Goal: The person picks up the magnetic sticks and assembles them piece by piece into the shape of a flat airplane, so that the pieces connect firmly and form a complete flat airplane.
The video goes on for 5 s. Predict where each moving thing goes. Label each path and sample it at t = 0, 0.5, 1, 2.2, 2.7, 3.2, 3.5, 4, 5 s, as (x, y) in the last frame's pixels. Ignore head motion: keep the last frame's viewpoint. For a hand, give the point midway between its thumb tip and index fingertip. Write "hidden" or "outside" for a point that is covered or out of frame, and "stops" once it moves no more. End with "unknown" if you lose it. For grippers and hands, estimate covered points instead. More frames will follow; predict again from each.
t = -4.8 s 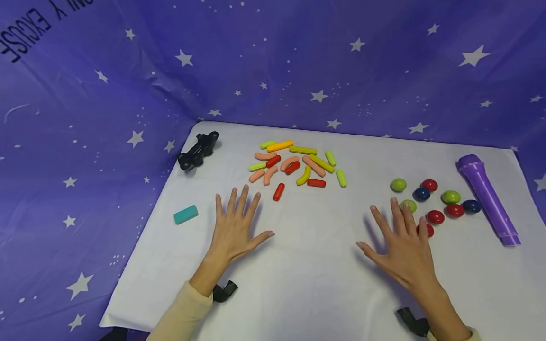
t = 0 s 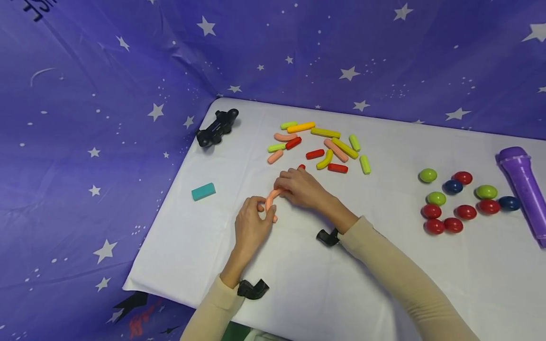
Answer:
short red magnetic stick: (338, 169) (338, 169) (338, 168) (301, 190) stops
short red magnetic stick: (315, 153) (315, 153) (315, 153) (315, 153) (315, 153) (313, 156) (314, 173) (298, 213) (293, 217)
left hand: (268, 205) (271, 193) (275, 192) stops
right hand: (276, 193) (300, 181) (333, 170) (300, 192) (311, 155) (311, 157) (310, 174) (293, 214) (290, 219)

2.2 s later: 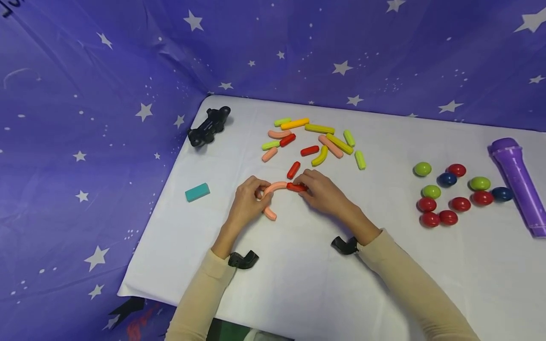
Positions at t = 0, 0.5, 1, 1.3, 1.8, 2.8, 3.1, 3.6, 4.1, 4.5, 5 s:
short red magnetic stick: (310, 151) (310, 150) (308, 153) (309, 171) (293, 211) (289, 215) stops
short red magnetic stick: (293, 170) (293, 170) (293, 170) (293, 170) (293, 170) (293, 170) (293, 170) (291, 171) (291, 155) stops
right hand: (295, 190) (306, 152) (305, 154) (305, 172) (289, 213) (286, 218) (291, 196) (291, 175) (289, 162) (320, 166) (428, 182)

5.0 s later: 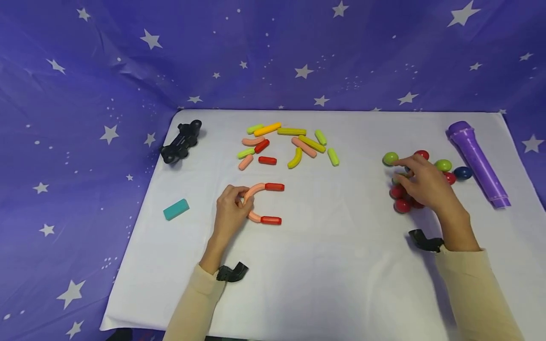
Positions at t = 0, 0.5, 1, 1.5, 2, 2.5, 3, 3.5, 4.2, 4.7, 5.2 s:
green magnetic ball: (398, 179) (398, 178) (352, 176) (294, 188) stops
red magnetic ball: (397, 191) (397, 191) (397, 191) (397, 191) (397, 191) (397, 191) (397, 191) (388, 191) (293, 221) (288, 221) (288, 221)
right hand: (394, 172) (401, 179) (351, 177) (292, 189) (286, 189) (296, 188) (376, 187) (383, 192) (290, 226) stops

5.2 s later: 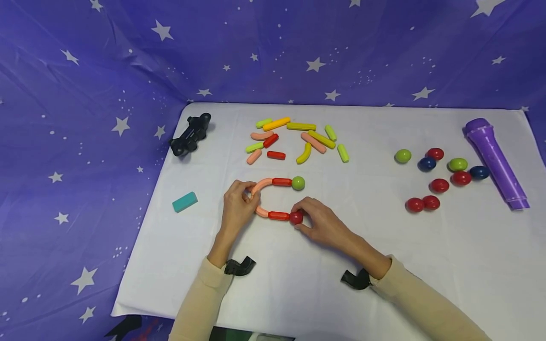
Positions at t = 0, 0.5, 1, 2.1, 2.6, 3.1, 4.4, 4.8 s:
curved pink magnetic stick: (260, 211) (261, 213) (261, 218) (262, 219) (261, 217) (261, 218) (261, 221) (262, 223)
curved pink magnetic stick: (261, 184) (261, 185) (262, 190) (262, 191) (266, 189) (266, 190) (266, 194) (266, 194)
short red magnetic stick: (282, 182) (281, 183) (282, 188) (283, 189) (283, 189) (284, 190) (287, 193) (289, 194)
short red magnetic stick: (278, 216) (278, 218) (279, 223) (279, 224) (280, 224) (280, 225) (281, 230) (282, 231)
green magnetic ball: (298, 183) (298, 184) (299, 189) (300, 190) (300, 190) (301, 192) stops
red magnetic ball: (296, 217) (295, 220) (297, 225) (296, 226) (297, 226) (297, 228) (299, 233) (299, 233)
short lime magnetic stick: (343, 152) (343, 152) (343, 152) (343, 152) (344, 151) (342, 153) (315, 172) (303, 179)
left hand: (256, 189) (255, 191) (255, 196) (257, 195) (272, 189) (273, 191) stops
right hand: (293, 223) (292, 225) (292, 232) (310, 209) (343, 153) (339, 153) (312, 173) (300, 180)

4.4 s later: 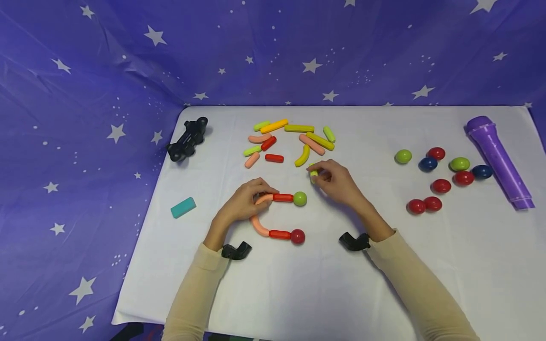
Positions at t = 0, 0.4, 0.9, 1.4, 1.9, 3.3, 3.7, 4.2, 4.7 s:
short lime magnetic stick: (313, 175) (302, 182) stops
green magnetic ball: (404, 156) (404, 156) (404, 156) (404, 156) (403, 154) (306, 168) stops
left hand: (273, 198) (273, 198) (272, 198) (273, 199) (282, 187) (300, 186) stops
right hand: (310, 176) (298, 183) (299, 184) (343, 159) (396, 150) (305, 167) (303, 165) (308, 155) (306, 155)

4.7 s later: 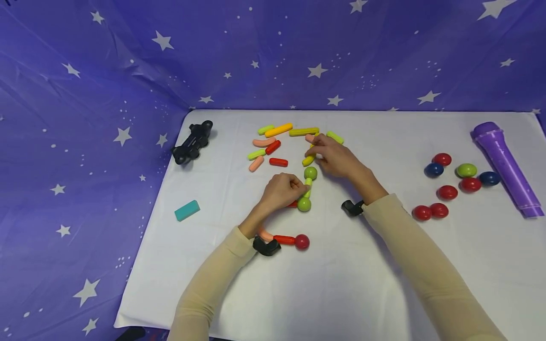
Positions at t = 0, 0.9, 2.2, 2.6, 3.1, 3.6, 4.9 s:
curved yellow magnetic stick: (310, 158) (320, 160) stops
dark blue magnetic ball: (434, 170) (434, 170) (434, 170) (434, 170) (434, 170) (435, 167) (340, 159)
right hand: (311, 159) (316, 156) (318, 161) (319, 160) (354, 164) (427, 162) (334, 159)

